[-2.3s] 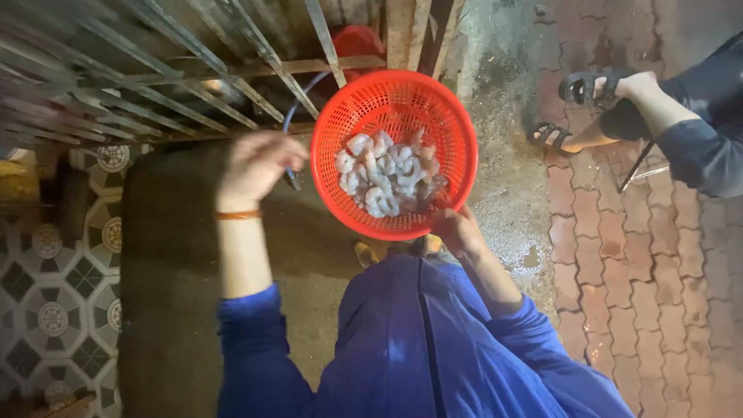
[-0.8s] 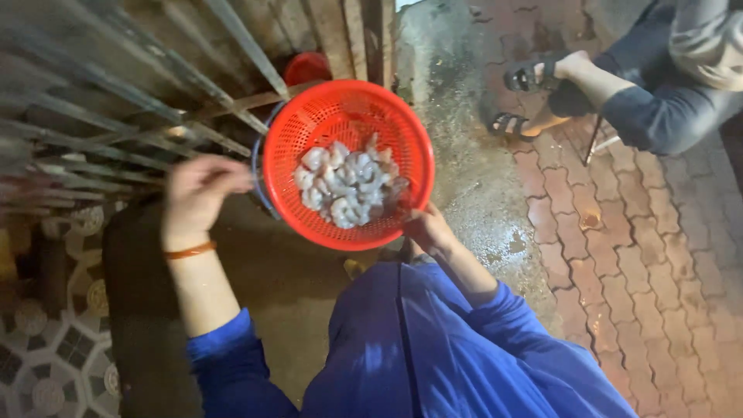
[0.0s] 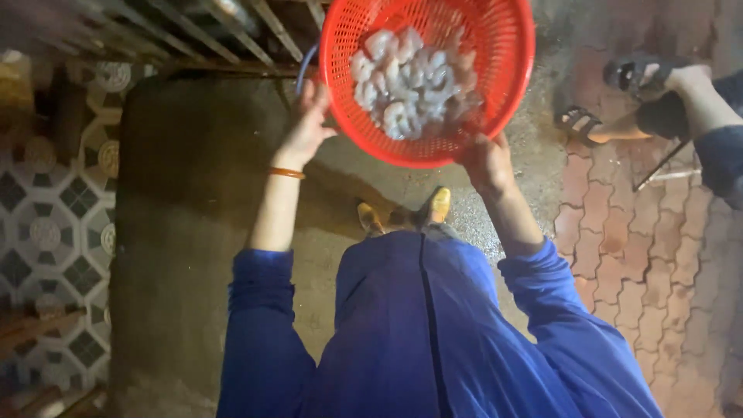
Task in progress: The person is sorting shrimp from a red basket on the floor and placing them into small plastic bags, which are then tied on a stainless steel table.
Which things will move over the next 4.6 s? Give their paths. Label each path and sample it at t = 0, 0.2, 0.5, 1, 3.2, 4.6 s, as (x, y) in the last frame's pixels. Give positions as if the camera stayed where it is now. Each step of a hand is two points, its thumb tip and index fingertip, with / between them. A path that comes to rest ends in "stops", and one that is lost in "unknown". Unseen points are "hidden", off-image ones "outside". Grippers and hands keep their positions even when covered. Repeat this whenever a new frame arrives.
red plastic colander basket: (426, 64) (397, 84) (401, 125) (396, 127) (415, 124) (449, 103)
left hand: (330, 75)/(331, 69) (351, 141)/(338, 127) (343, 161)/(330, 139) (356, 164)/(348, 152) (328, 119)/(322, 115) (291, 146)/(288, 147)
right hand: (468, 139)/(471, 120) (453, 139)/(459, 120) (423, 154)/(425, 147) (438, 171)/(440, 164) (425, 154)/(428, 148) (427, 117)/(433, 106)

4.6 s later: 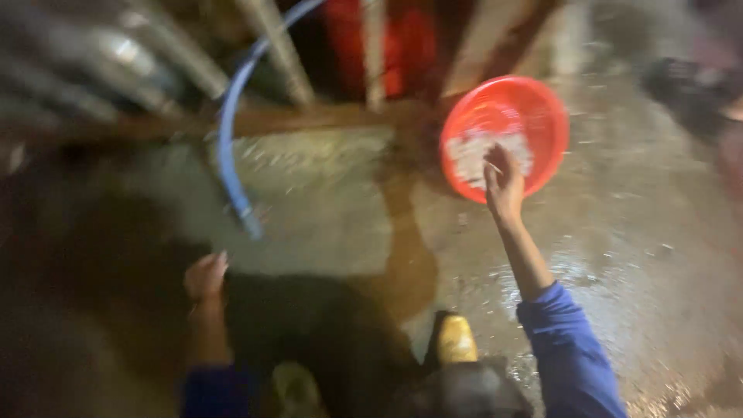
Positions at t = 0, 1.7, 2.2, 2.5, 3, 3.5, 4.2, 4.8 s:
blue water hose: (231, 99) (226, 134) (246, 151) (206, 158) (233, 141) (246, 140) (289, 119) (243, 177)
left hand: (225, 258)/(223, 261) (235, 235)/(247, 225) (243, 243)/(229, 235) (237, 231)/(219, 217) (240, 201)/(225, 209) (248, 208)/(241, 209) (241, 201)/(219, 186) (196, 275)/(182, 267)
right hand: (482, 172)/(494, 149) (201, 227)/(208, 223) (210, 230)/(219, 231) (180, 225)/(197, 227) (260, 212)/(256, 214) (262, 208)/(246, 191) (208, 164)/(226, 172) (154, 252)/(169, 250)

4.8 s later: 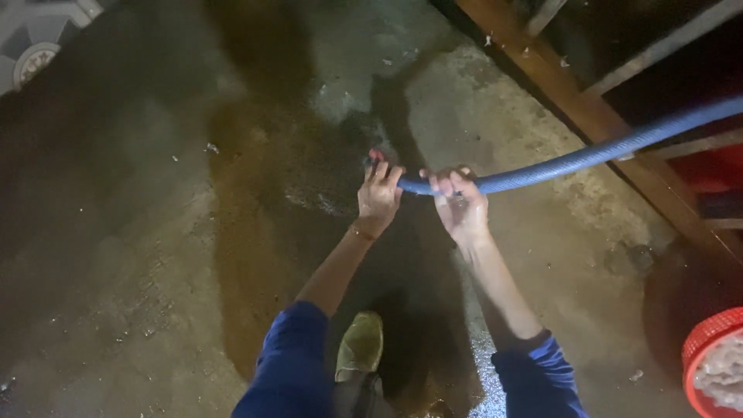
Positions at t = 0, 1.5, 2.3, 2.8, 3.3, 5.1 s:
blue water hose: (557, 166) (608, 196) (618, 140) outside outside hidden
left hand: (401, 184)/(404, 170) (488, 150)/(483, 135) (572, 164)/(573, 145) (550, 173)/(552, 158) (449, 167)/(453, 156) unknown
right hand: (452, 168)/(460, 177) (670, 189)/(666, 199) (581, 173)/(583, 152) (612, 166)/(621, 121) (603, 119)/(589, 129) unknown

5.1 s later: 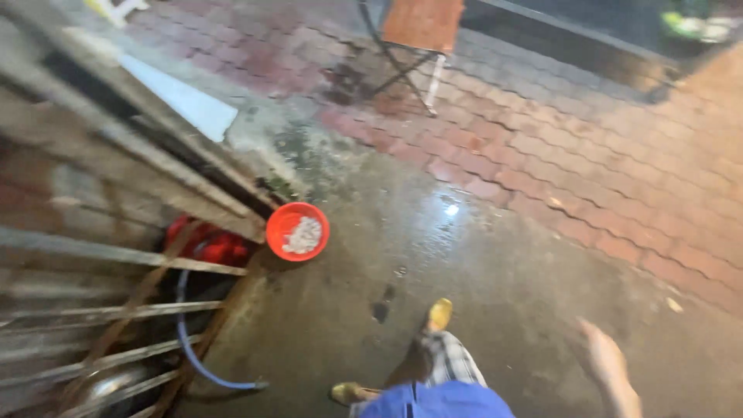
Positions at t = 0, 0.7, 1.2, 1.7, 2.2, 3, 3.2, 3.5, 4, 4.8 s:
right hand: (569, 348)/(568, 331) (623, 336)/(626, 326) (669, 299)/(668, 295) outside (740, 98)/(739, 103) outside outside outside outside outside

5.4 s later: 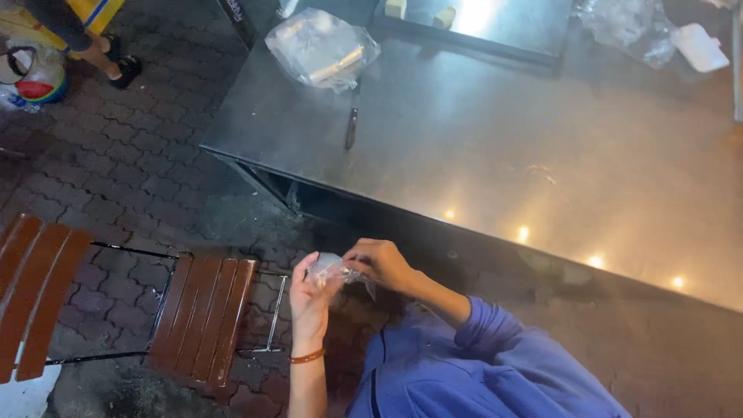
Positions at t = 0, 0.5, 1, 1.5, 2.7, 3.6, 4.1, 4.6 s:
small clear plastic bag: (339, 273) (355, 348) (440, 387) outside outside outside outside outside
left hand: (336, 280)/(317, 258) (335, 372)/(337, 347) outside/(382, 410) outside outside outside outside outside
right hand: (345, 263)/(345, 262) (375, 315)/(378, 316) (465, 346)/(470, 350) outside outside outside outside outside

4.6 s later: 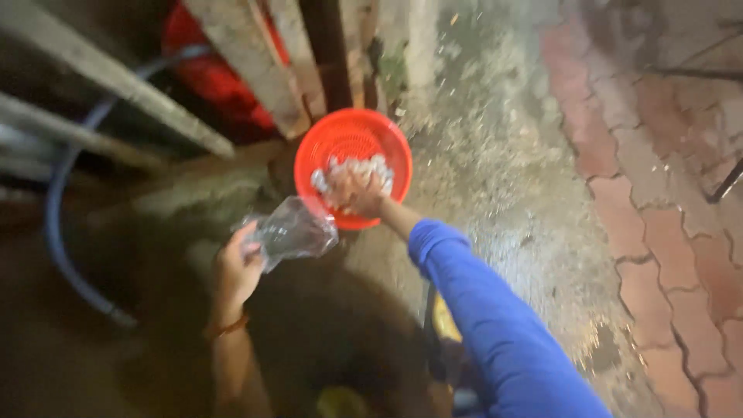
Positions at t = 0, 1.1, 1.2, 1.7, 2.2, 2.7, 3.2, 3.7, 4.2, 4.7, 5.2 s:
small clear plastic bag: (293, 230) (311, 229) (315, 232) (341, 214) (312, 220) (314, 205) (304, 205) (313, 199) (331, 193) (334, 199) (324, 207)
handful of peeled shrimp: hidden (338, 180) (337, 178) (342, 146) (321, 194) (297, 212) (291, 210) (300, 203) (321, 195) (322, 202) hidden
handful of peeled shrimp: hidden hidden hidden hidden hidden hidden hidden (348, 178) (352, 158) (340, 169) (318, 202)
left hand: (254, 257)/(251, 223) (276, 226)/(273, 203) (285, 226)/(281, 203) (327, 210)/(316, 177) (319, 221)/(314, 180) (281, 227)/(271, 184) (272, 226)/(261, 173) (287, 220)/(276, 171) (306, 205)/(296, 164) (316, 209)/(305, 170) (309, 216)/(295, 180)
right hand: (338, 198)/(330, 178) (329, 192)/(327, 190) (332, 188)/(327, 186) (337, 161)/(331, 141) (310, 202)/(312, 184) (344, 181)/(333, 157) (355, 199)/(342, 181) (349, 187)/(343, 181) (346, 173)/(344, 156) (329, 192)/(317, 160) (315, 218)/(302, 213)

